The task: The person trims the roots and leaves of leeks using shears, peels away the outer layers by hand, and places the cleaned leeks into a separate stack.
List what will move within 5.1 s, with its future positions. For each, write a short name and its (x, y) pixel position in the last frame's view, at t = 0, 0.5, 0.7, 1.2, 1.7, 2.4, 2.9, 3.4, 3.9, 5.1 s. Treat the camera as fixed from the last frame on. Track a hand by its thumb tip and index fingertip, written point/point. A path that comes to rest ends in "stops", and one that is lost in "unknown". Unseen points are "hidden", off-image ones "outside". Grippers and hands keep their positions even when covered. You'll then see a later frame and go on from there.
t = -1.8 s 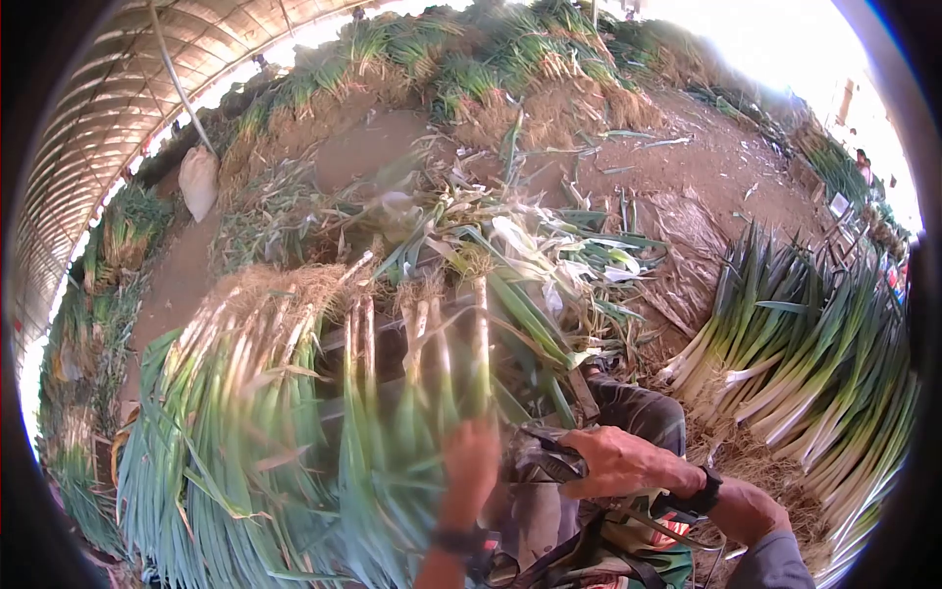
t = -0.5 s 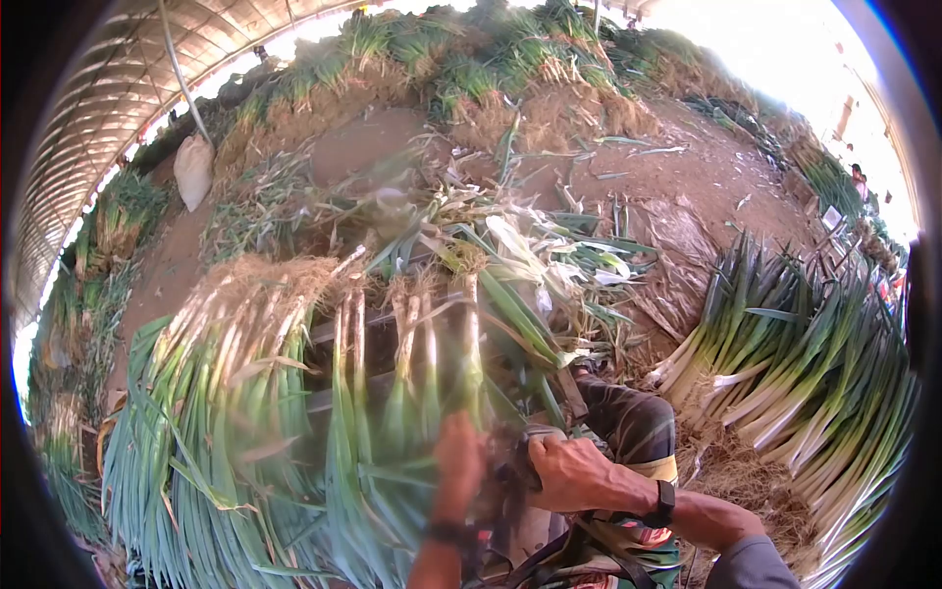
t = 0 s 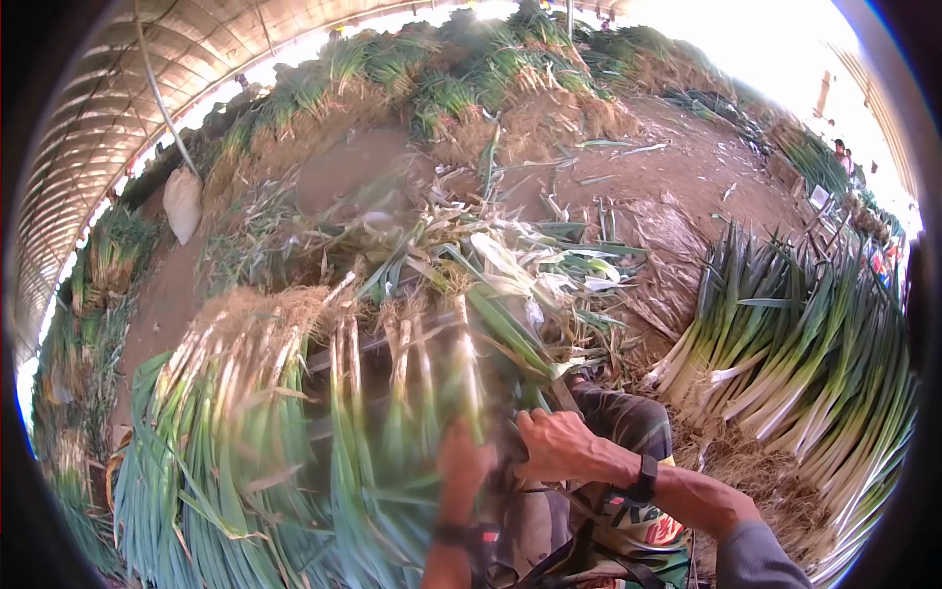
dark shears with hose: (511, 440) (497, 392) (492, 378) (521, 400) (537, 415) (507, 461) (471, 412) (450, 379) (513, 428) (484, 454)
thick leek: (471, 390) (478, 377) (477, 371) (474, 358) (479, 363) (487, 370) stops
thin leek: (427, 386) (427, 386) (427, 386) (427, 386) (427, 386) (432, 393) (433, 384) (436, 381) (448, 377) (454, 360)
left hand: (490, 442)/(465, 419) (488, 434)/(467, 424) (488, 428)/(467, 425) (478, 410)/(458, 406) (497, 419)/(467, 401) (451, 442)/(434, 431) (451, 428)/(432, 419) (443, 424)/(426, 415) (455, 416)/(447, 417) (400, 447)/(386, 435)
right hand: (520, 468)/(533, 430) (508, 419)/(518, 385) (504, 408)/(512, 375) (536, 432)/(541, 396) (558, 453)/(561, 409) (534, 483)/(520, 452) (493, 435)/(493, 403) (468, 399)/(466, 373) (539, 461)/(529, 415) (508, 486)/(506, 443)

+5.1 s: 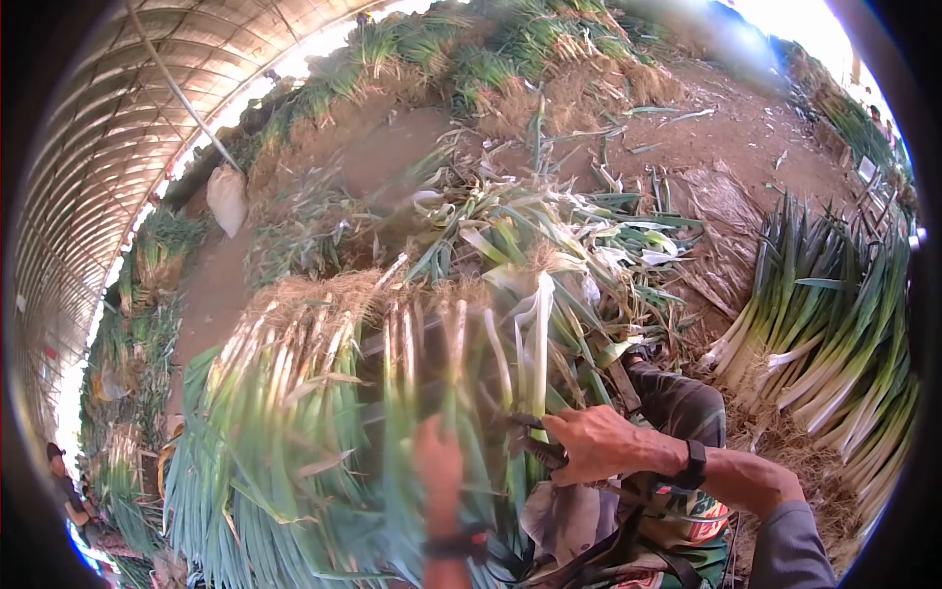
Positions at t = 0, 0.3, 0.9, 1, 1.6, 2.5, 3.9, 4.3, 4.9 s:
dark shears with hose: (536, 443) (515, 469) (497, 418) (493, 404) (488, 376) (529, 417) (487, 391) (472, 366) (511, 445)
medium leek: (455, 380) (457, 381) (452, 374) (452, 373) (453, 367) (467, 375) (474, 347) stops
leek with loose sheath: (446, 353) (446, 353) (446, 353) (446, 353) (446, 353) (446, 353) (441, 380) stops
left hand: (453, 433)/(439, 420) (459, 436)/(442, 423) (458, 414)/(439, 398) (457, 412)/(440, 397) (457, 409)/(442, 398) (478, 421)/(462, 408) (469, 428)/(453, 421) (466, 433)/(459, 430) (466, 429)/(450, 420)
right hand: (558, 478)/(559, 432) (539, 504)/(539, 461) (516, 439)/(523, 405) (510, 424)/(519, 391) (499, 400)/(514, 367) (545, 457)/(545, 403) (506, 411)/(505, 378) (491, 388)/(496, 359) (532, 474)/(532, 439)

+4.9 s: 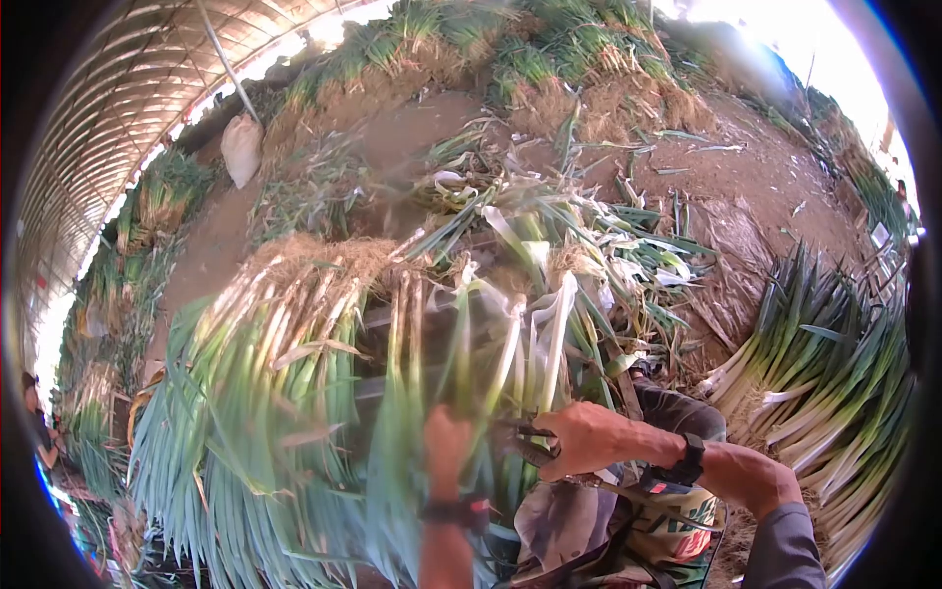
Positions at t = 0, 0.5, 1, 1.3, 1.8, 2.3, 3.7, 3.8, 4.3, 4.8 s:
dark shears with hose: (525, 442) (509, 449) (500, 396) (492, 363) (498, 379) (570, 394) (506, 441) (504, 442) (488, 429) (458, 366)
leek with loose sheath: (462, 368) (462, 374) (463, 369) (461, 362) (464, 358) (483, 358) (532, 356) stops
slender leek: (415, 356) (415, 356) (415, 356) (415, 356) (415, 356) (415, 356) (418, 362) (419, 361) (428, 369) (430, 372)
left hand: (465, 419)/(449, 407) (467, 422)/(449, 411) (469, 416)/(453, 397) (467, 415)/(452, 399) (476, 410)/(454, 405) (493, 414)/(459, 396) (429, 422)/(416, 407) (431, 424)/(419, 408) (446, 436)/(425, 412) (453, 436)/(427, 410)
right hand: (545, 475)/(546, 438) (534, 484)/(539, 444) (518, 417)/(521, 391) (507, 390)/(517, 360) (520, 410)/(520, 375) (582, 438)/(588, 383) (534, 474)/(528, 432) (531, 477)/(525, 435) (509, 456)/(512, 426) (475, 386)/(484, 360)

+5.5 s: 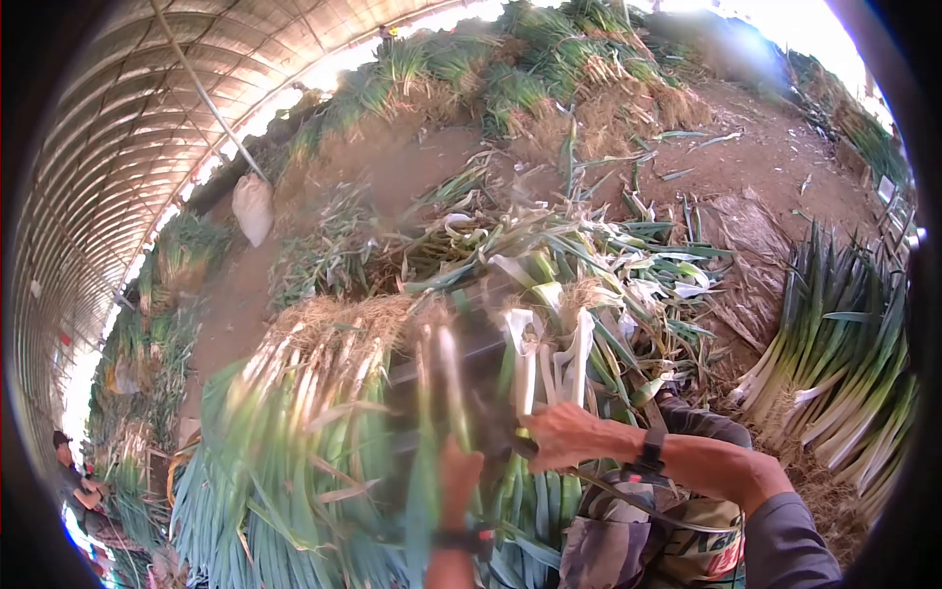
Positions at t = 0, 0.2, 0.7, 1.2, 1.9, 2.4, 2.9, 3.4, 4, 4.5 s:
dark shears with hose: (512, 440) (535, 471) (537, 444) (515, 483) (533, 500) (525, 522) (525, 524) (515, 512) (498, 484) (486, 462)
slender leek: (456, 408) (457, 411) (486, 436) (474, 429) hidden hidden hidden hidden hidden hidden
long slender leek: (425, 402) (425, 402) (425, 402) (427, 411) (454, 429) (460, 435) (460, 437) (459, 439) (456, 448) (460, 449)
left hand: (480, 455)/(457, 438) (478, 463)/(462, 442) (500, 493)/(481, 474) (434, 449)/(417, 438) (464, 484)/(452, 471) (466, 483)/(445, 465) (469, 487)/(449, 472) (468, 489)/(449, 476) (463, 497)/(447, 479) (464, 500)/(450, 484)
right hand: (537, 469)/(537, 438) (568, 500)/(561, 465) (556, 476)/(559, 438) (543, 514)/(543, 476) (562, 521)/(549, 492) (557, 550)/(548, 516) (551, 553)/(545, 520) (540, 543)/(538, 512) (518, 512)/(527, 485) (507, 482)/(511, 457)

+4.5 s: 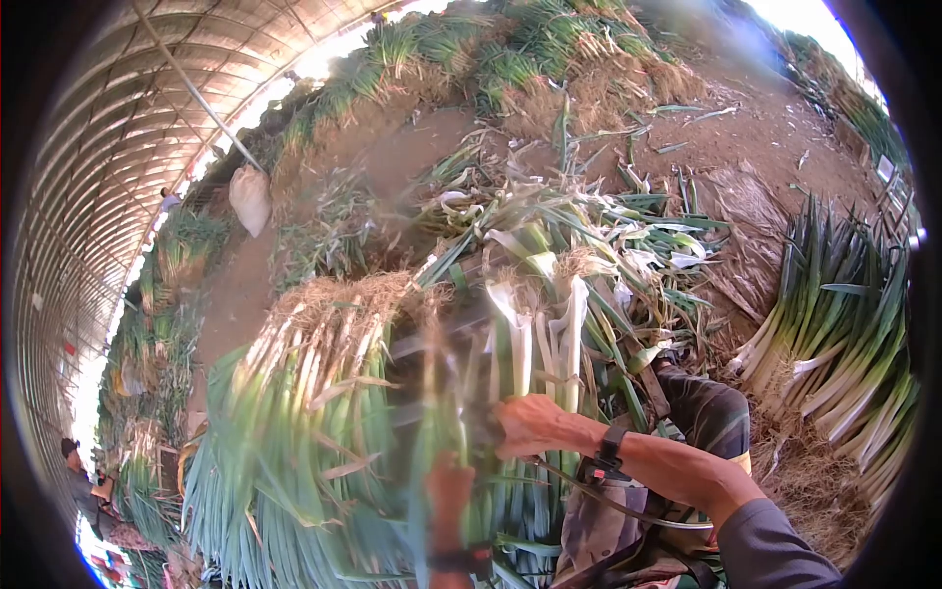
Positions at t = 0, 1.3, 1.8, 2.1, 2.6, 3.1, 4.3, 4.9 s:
dark shears with hose: (484, 428) hidden hidden hidden hidden hidden (619, 408) (585, 395)
long slender leek: (461, 420) (476, 474) (598, 514) (530, 549) (547, 535) (417, 586) hidden hidden
strip of outer leek skin: hidden (564, 339) (593, 304) (673, 251) hidden hidden hidden hidden
left hand: (466, 470)/(451, 455) (467, 515)/(475, 499) (520, 552)/(529, 552) (483, 588)/(495, 568) (509, 585)/(500, 565) outside (426, 585)/(415, 580) (552, 442)/(557, 429)
right hand: (504, 448)/(509, 424) (586, 411)/(586, 343) (600, 298)/(590, 282) (665, 162)/(657, 135) (548, 413)/(553, 398) (647, 371)/(638, 331) (640, 407)/(629, 397) (604, 402)/(590, 391)

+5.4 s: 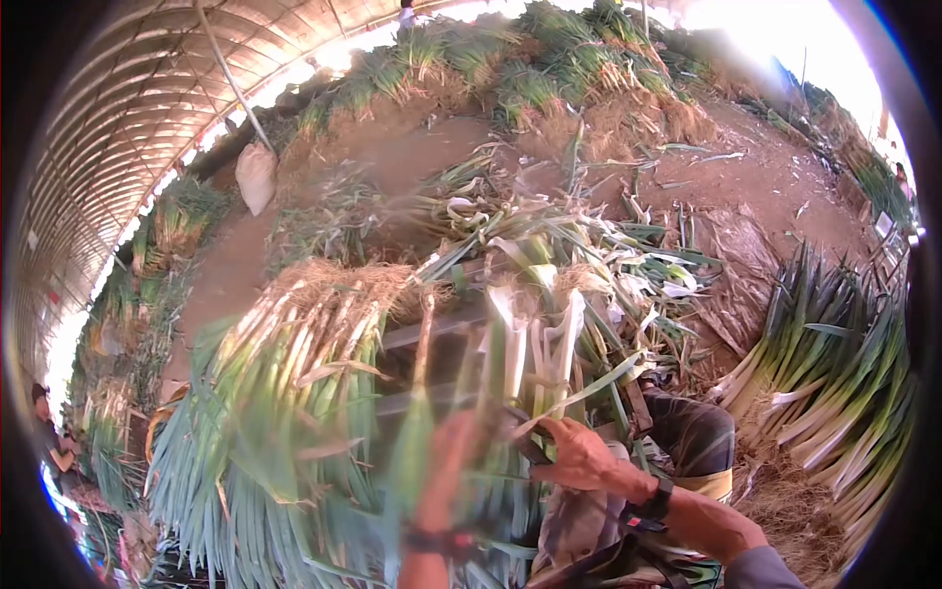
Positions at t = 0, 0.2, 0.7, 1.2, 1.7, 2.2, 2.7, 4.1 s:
dark shears with hose: (527, 440) (522, 447) (497, 482) (487, 447) (470, 416) (465, 398) (467, 410) (595, 417)
slender leafy leek: (418, 386) (418, 389) (435, 404) (439, 418) (438, 416) (433, 409) (419, 410) (451, 402)
left hand: (472, 422)/(470, 416) (421, 414)/(402, 410) (443, 444)/(424, 433) (447, 457)/(430, 446) (448, 459)/(434, 449) (445, 455)/(433, 449) (424, 454)/(423, 457) (451, 433)/(440, 432)
right hand: (535, 478)/(538, 425) (532, 482)/(532, 433) (515, 515)/(518, 473) (502, 473)/(511, 440) (478, 438)/(492, 407) (481, 416)/(475, 383) (486, 434)/(490, 405) (614, 453)/(618, 408)

